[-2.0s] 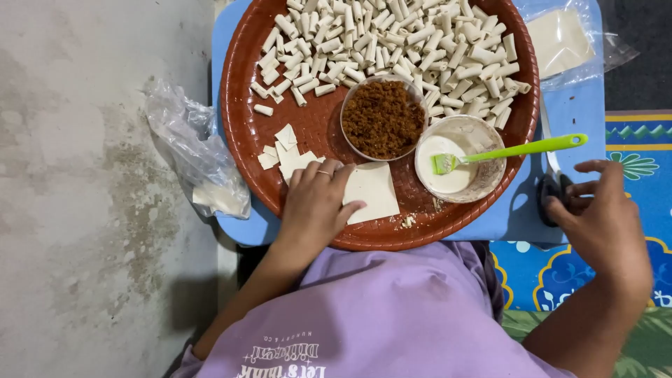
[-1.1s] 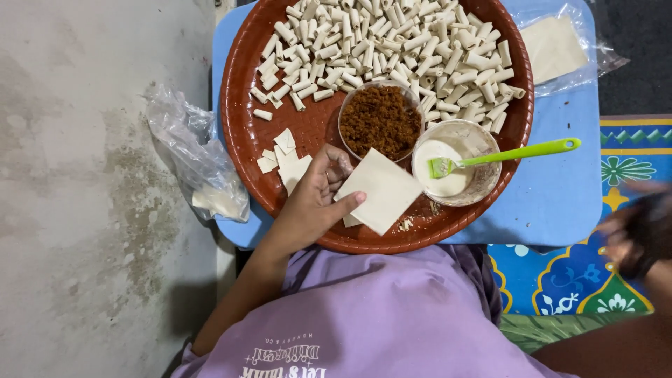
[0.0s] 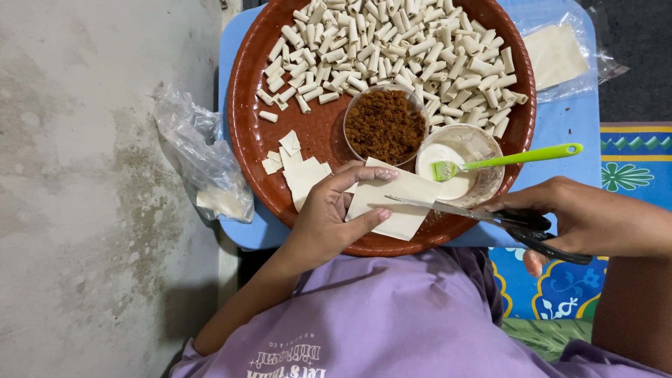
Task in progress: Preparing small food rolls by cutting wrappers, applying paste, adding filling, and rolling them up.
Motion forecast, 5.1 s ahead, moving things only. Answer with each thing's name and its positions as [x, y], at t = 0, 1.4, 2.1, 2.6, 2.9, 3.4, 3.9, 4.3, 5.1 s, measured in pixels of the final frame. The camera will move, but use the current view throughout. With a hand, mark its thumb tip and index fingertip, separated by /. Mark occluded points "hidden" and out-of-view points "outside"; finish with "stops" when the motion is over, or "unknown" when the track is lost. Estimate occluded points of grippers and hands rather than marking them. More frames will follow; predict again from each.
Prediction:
black-handled scissors: [488, 217] [497, 222] [497, 222] [488, 215] [485, 216] [470, 216] [490, 219] [496, 209] [499, 209]
pale dough wrapper sheet: [393, 198] [376, 226] [377, 190] [382, 196] [387, 200] [396, 205] [367, 206] [354, 199] [331, 185]
left hand: [386, 217]/[391, 180] [372, 235]/[383, 178] [373, 202]/[373, 180] [383, 210]/[389, 185] [387, 214]/[393, 189] [396, 217]/[401, 190] [365, 214]/[375, 188] [343, 189]/[348, 166] [383, 208]/[381, 203]
right hand: [529, 273]/[479, 218] [528, 255]/[490, 230] [529, 289]/[484, 228] [520, 275]/[490, 232] [511, 273]/[485, 232] [495, 252]/[487, 235] [515, 254]/[477, 227] [525, 238]/[494, 221] [531, 239]/[498, 224]

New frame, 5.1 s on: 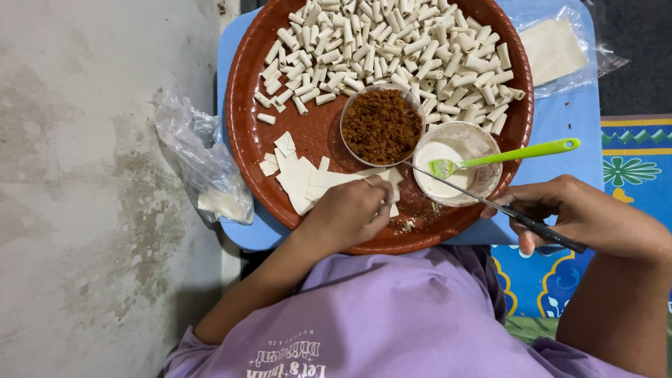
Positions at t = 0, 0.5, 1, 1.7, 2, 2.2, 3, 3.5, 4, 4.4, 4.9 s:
black-handled scissors: [496, 207] [493, 217] [479, 215] [466, 216] [481, 219] [494, 213] [474, 215] [470, 216] [459, 218] [471, 222] [490, 211]
pale dough wrapper sheet: [378, 194] [374, 196] [383, 202] [397, 217] [381, 233] [359, 227] [378, 197] [381, 201] [383, 205] [385, 211] [381, 202]
left hand: [379, 207]/[378, 203] [349, 178]/[350, 149] [379, 212]/[390, 181] [390, 223]/[402, 190] [380, 231]/[394, 187] [364, 228]/[367, 178] [371, 209]/[378, 174] [378, 212]/[387, 179] [382, 215]/[392, 184] [382, 223]/[394, 189] [360, 189]/[369, 172]
right hand: [529, 236]/[496, 221] [531, 279]/[481, 222] [506, 266]/[477, 226] [496, 238]/[475, 234] [516, 253]/[483, 237] [514, 258]/[484, 225] [501, 272]/[475, 225] [499, 243]/[487, 238] [476, 266]/[470, 234] [501, 264]/[472, 235] [519, 250]/[485, 226]

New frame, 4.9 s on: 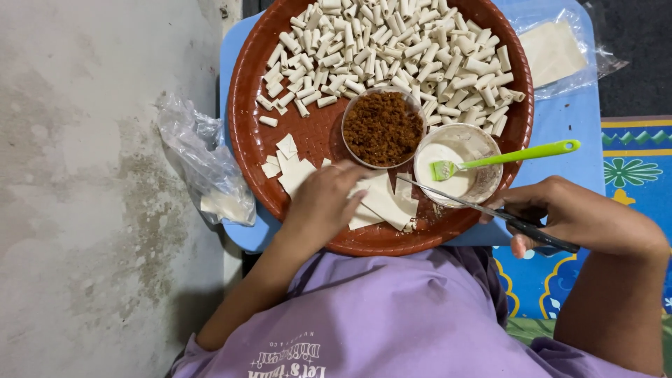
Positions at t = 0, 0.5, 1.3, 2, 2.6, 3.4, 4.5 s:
black-handled scissors: [491, 212] [489, 213] [494, 212] [494, 211] [500, 217] [474, 211] [476, 219]
pale dough wrapper sheet: hidden hidden hidden [376, 201] [371, 186] [385, 191] [386, 217]
left hand: [361, 191]/[370, 173] [363, 225]/[360, 188] [376, 217]/[370, 209] [375, 207]/[371, 203] [355, 190]/[362, 163] [379, 204]/[386, 173] [385, 222]/[394, 183]
right hand: [520, 251]/[486, 227] [515, 255]/[483, 223] [522, 248]/[490, 229] [522, 250]/[489, 225] [514, 267]/[491, 223] [499, 267]/[485, 226] [509, 264]/[479, 234]

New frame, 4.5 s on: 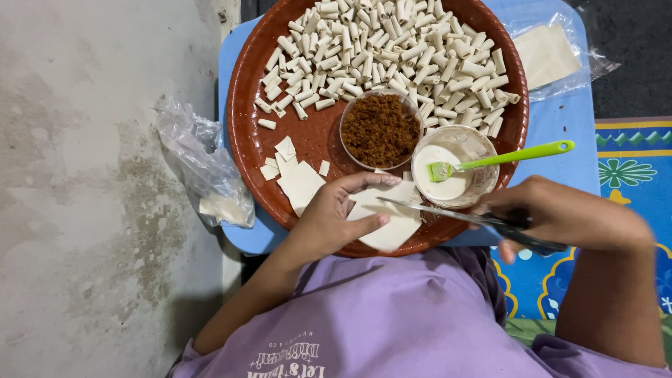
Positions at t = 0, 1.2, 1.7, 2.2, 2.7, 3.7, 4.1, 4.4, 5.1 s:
black-handled scissors: [475, 219] [342, 124] [462, 91] [492, 198] [484, 199] [457, 200] [450, 202] [462, 206] [491, 199]
pale dough wrapper sheet: [385, 217] [346, 170] [348, 165] [357, 183] [367, 181] [380, 194] [391, 202] [382, 205] [395, 211]
left hand: [384, 223]/[393, 184] [352, 185]/[344, 157] [355, 184]/[351, 163] [363, 200]/[361, 174] [372, 199]/[372, 172] [387, 206]/[388, 182] [395, 213]/[398, 187] [384, 212]/[387, 182] [372, 219]/[384, 182]
right hand: [507, 265]/[477, 235] [379, 154]/[346, 145] [458, 132]/[453, 92] [524, 251]/[484, 200] [512, 254]/[476, 200] [489, 244]/[481, 220] [472, 244]/[471, 221] [486, 250]/[479, 221] [514, 243]/[495, 217]

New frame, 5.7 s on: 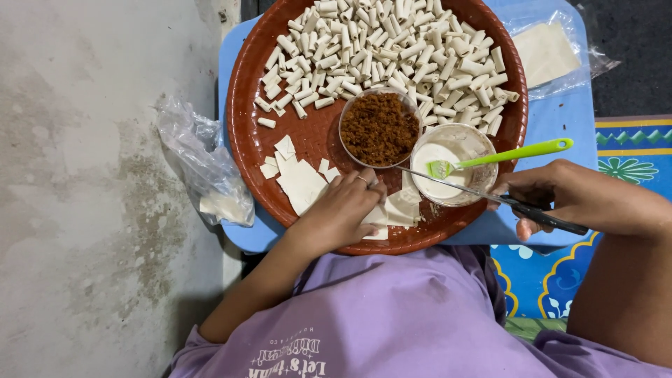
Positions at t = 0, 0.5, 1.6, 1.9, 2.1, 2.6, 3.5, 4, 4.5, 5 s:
black-handled scissors: [494, 197] [592, 47] [440, 109] [466, 170] [492, 191] [467, 198] [455, 202] [489, 210] [612, 81] [432, 158]
pale dough wrapper sheet: hidden [363, 206] [374, 187] [367, 182] [362, 187] [374, 189] [387, 198] [379, 224] [344, 210] [372, 206]
left hand: [371, 228]/[378, 197] [373, 210]/[369, 206] [371, 187]/[377, 171] [370, 191]/[368, 162] [369, 195]/[367, 166] [380, 203]/[378, 168] [394, 209]/[394, 180] [387, 228]/[392, 196] [357, 213]/[348, 190] [377, 206]/[364, 166]
right hand: [513, 243]/[493, 211] [650, 24]/[595, 7] [409, 165]/[424, 128] [489, 232]/[465, 183] [520, 251]/[491, 194] [502, 260]/[470, 204] [477, 248]/[466, 215] [524, 261]/[482, 224] outside/[634, 38] [412, 193]/[417, 164]

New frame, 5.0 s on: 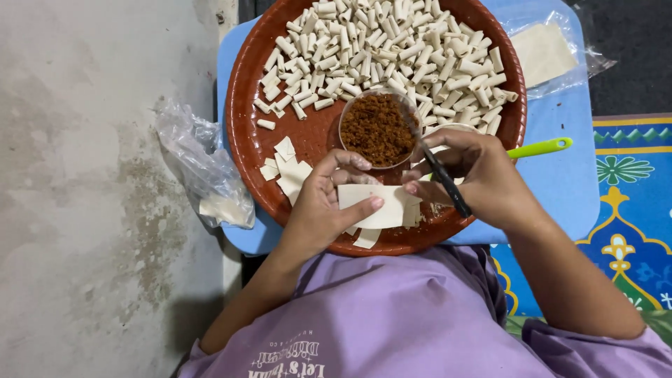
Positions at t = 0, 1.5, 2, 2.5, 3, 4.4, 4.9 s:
black-handled scissors: [430, 158] [469, 195] [466, 197] [452, 203] hidden [541, 158] [541, 158]
pale dough wrapper sheet: [372, 206] [373, 183] [376, 186] [388, 204] [366, 219] [368, 200] [368, 200]
narrow dough wrapper strip: hidden hidden hidden [415, 183] [378, 197] [372, 161] [375, 156]
left hand: [377, 206]/[363, 166] [380, 201]/[376, 172] [383, 202]/[380, 174] [397, 211]/[397, 185] [371, 229]/[381, 195] [395, 194]/[377, 151] [399, 195]/[377, 145]
right hand: [411, 193]/[416, 164] [507, 254]/[476, 198] [495, 247]/[478, 211] [473, 250]/[463, 219] [577, 221]/[580, 192] [396, 206]/[389, 184] [389, 198]/[395, 194]

